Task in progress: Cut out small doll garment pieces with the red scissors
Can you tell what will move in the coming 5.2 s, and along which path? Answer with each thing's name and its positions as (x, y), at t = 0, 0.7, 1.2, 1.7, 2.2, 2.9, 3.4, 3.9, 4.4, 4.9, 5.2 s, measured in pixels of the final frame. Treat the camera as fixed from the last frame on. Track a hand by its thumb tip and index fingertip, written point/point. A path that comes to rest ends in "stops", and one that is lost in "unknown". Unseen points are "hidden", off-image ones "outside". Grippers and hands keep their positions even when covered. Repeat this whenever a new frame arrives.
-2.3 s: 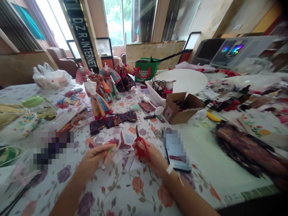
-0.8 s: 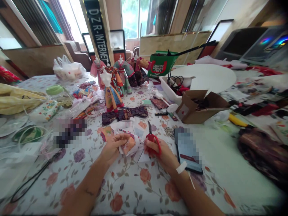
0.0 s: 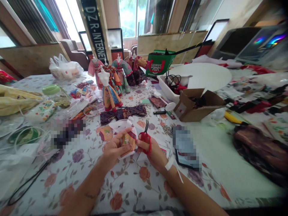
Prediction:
red-handled scissors: (146, 139) (143, 138) (147, 134) (148, 133) (145, 135) (149, 135) (137, 155) stops
orange printed doll garment fabric piece: (129, 143) (128, 148) (125, 141) (131, 145) (135, 150) (128, 146) (126, 142) stops
left hand: (132, 145)/(131, 129) (133, 144)/(131, 142) (128, 137)/(128, 131) (133, 143)/(132, 134) (135, 145)/(133, 144) (129, 141)/(131, 136) (124, 135)/(124, 130) (125, 137)/(126, 131) (127, 138)/(127, 132) stops
right hand: (137, 139)/(139, 140) (135, 137)/(138, 138) (136, 135)/(140, 137) (137, 136)/(142, 136) (134, 140)/(140, 138) (141, 132)/(141, 136) (128, 151)/(131, 162) stops

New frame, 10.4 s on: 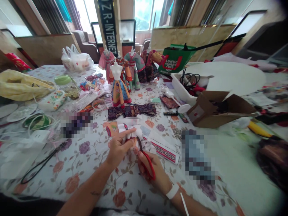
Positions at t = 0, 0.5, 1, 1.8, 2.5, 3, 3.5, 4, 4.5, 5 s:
orange printed doll garment fabric piece: (134, 143) (130, 140) stops
left hand: (134, 138)/(135, 129) (133, 143)/(134, 128) (129, 134)/(130, 135) (133, 139)/(133, 132) (135, 141)/(136, 133) stops

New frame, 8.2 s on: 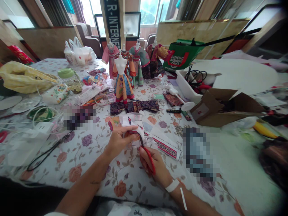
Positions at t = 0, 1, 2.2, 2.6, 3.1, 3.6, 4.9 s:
left hand: (137, 136)/(137, 127) (138, 137)/(139, 128) (138, 137)/(139, 129) (138, 137)/(139, 128) (138, 137)/(139, 128) (138, 137)/(139, 126) (136, 132)/(132, 120)

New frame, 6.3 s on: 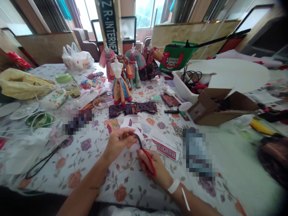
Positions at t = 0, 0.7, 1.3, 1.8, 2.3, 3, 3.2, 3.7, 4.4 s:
left hand: (135, 136)/(135, 131) (132, 134)/(132, 126) (130, 139)/(133, 130) (133, 142)/(135, 132) stops
right hand: (137, 149)/(142, 165) (137, 148)/(142, 165) (134, 153)/(143, 166) stops

